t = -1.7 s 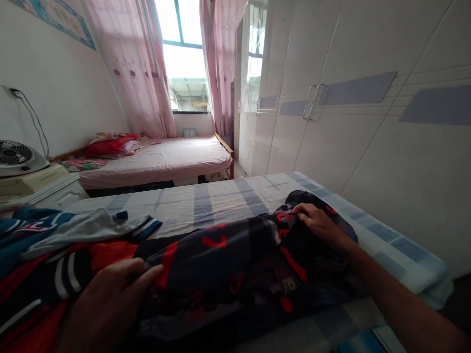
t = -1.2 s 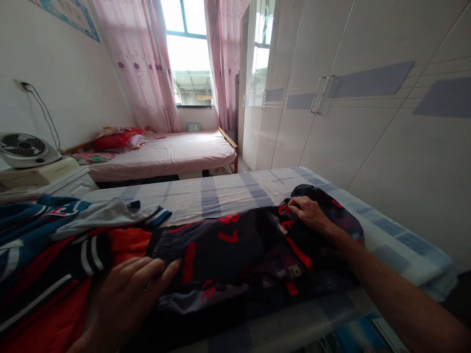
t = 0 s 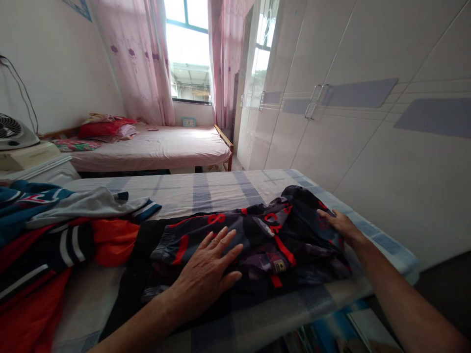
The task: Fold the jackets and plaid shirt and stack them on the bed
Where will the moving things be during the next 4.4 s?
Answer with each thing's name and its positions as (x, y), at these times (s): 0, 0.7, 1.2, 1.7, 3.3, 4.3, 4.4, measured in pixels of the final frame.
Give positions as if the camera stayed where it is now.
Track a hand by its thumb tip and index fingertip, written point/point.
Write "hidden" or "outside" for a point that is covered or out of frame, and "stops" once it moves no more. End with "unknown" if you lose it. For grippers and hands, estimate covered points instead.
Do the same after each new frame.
black jacket with red print: (243, 250) (244, 249) (240, 254) (241, 252) (184, 269) (218, 245) (218, 243)
left hand: (238, 274)/(245, 248) (244, 278)/(249, 251) (240, 269)/(243, 248) (257, 262)/(256, 237) outside/(138, 334) (188, 245)/(189, 222) (207, 279)/(214, 245)
right hand: (318, 208)/(330, 209) (346, 201)/(342, 198) (329, 225)/(329, 230) (323, 233)/(317, 234) (206, 210)/(213, 203) (264, 265)/(260, 262) (259, 262)/(255, 259)

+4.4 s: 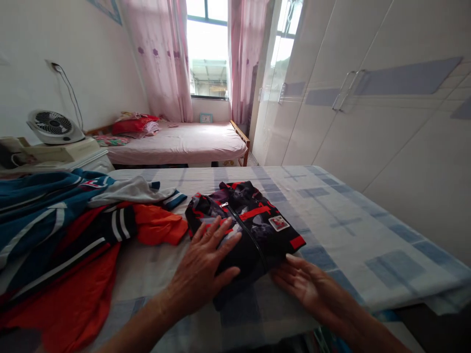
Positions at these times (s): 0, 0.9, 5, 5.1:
black jacket with red print: (244, 233) (300, 165) (314, 189) (314, 189)
teal varsity jacket with gray sleeves: (53, 208) (53, 208) outside outside
left hand: (235, 266)/(241, 236) (212, 235)/(219, 221) (6, 192)/(7, 203) (26, 153)/(33, 163)
right hand: (287, 256)/(281, 253) (320, 158)/(324, 153) (275, 216)/(270, 213) unknown

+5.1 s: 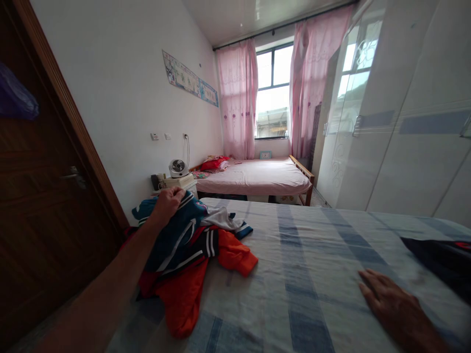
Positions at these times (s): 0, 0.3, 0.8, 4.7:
teal varsity jacket with gray sleeves: (175, 226) (251, 242) (303, 287) (307, 310)
left hand: (188, 191)/(187, 196) (297, 216)/(296, 226) (269, 273)/(272, 268) (230, 254)/(234, 258)

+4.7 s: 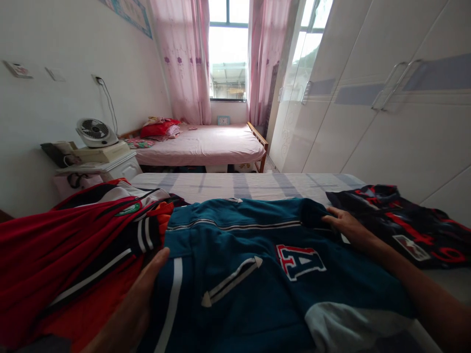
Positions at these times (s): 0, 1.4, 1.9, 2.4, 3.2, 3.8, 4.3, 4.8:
teal varsity jacket with gray sleeves: (258, 275) (254, 257) (269, 203) (262, 222) (261, 235) (256, 252) (256, 252) (244, 246)
left hand: (169, 247)/(180, 245) (201, 220)/(204, 222) (177, 129)/(183, 139) (179, 217)/(183, 217) (161, 249)/(166, 245) (172, 258)/(171, 263) (184, 214)/(183, 206) (194, 209)/(198, 211)
right hand: (319, 216)/(315, 211) (317, 216)/(311, 217) (360, 139)/(347, 143) (388, 229)/(370, 219) (389, 236)/(372, 230) (375, 270)/(372, 273) (332, 211)/(328, 212) (293, 194)/(292, 198)

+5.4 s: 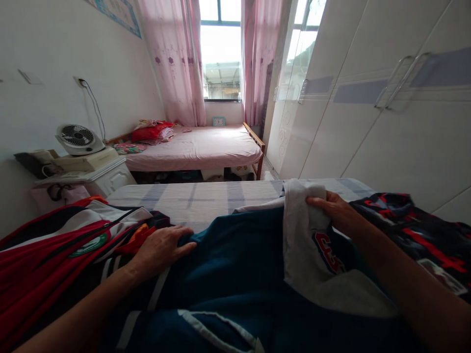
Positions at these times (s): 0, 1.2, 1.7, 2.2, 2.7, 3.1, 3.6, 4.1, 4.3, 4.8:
teal varsity jacket with gray sleeves: (247, 277) (247, 276) (247, 279) (243, 279) (254, 278) (254, 283) (254, 271) (255, 284) (253, 285) (255, 291)
left hand: (193, 239)/(194, 234) (178, 246)/(171, 233) (178, 254)/(169, 240) (150, 270)/(155, 250) (174, 325)/(189, 291) (247, 236)/(248, 227) (299, 208)/(303, 202) (254, 208)/(256, 205) (212, 273)/(216, 264) (216, 262)/(237, 254)
right hand: (304, 199)/(301, 199) (302, 250)/(298, 235) (302, 251)/(299, 238) (303, 250)/(298, 239) (301, 304)/(289, 277) (310, 299)/(309, 306) (309, 296)/(308, 303) (312, 300)/(307, 303) (311, 301)/(296, 286) (370, 327)/(347, 296)

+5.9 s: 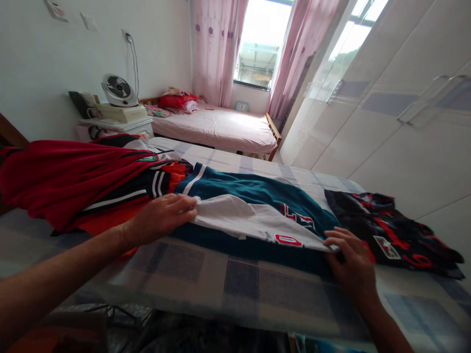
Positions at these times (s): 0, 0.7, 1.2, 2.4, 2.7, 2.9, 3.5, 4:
left hand: (188, 215)/(196, 217) (206, 214)/(213, 208) (216, 174)/(215, 168) (210, 166)/(209, 163) (209, 165)/(208, 162) (210, 166)/(210, 163) (193, 192)/(204, 194) (230, 186)/(231, 189)
right hand: (325, 247)/(324, 245) (308, 232)/(300, 231) (289, 185)/(291, 183) (291, 157)/(287, 154) (312, 152)/(308, 144) (311, 164)/(306, 160) (319, 208)/(308, 199) (289, 207)/(272, 200)

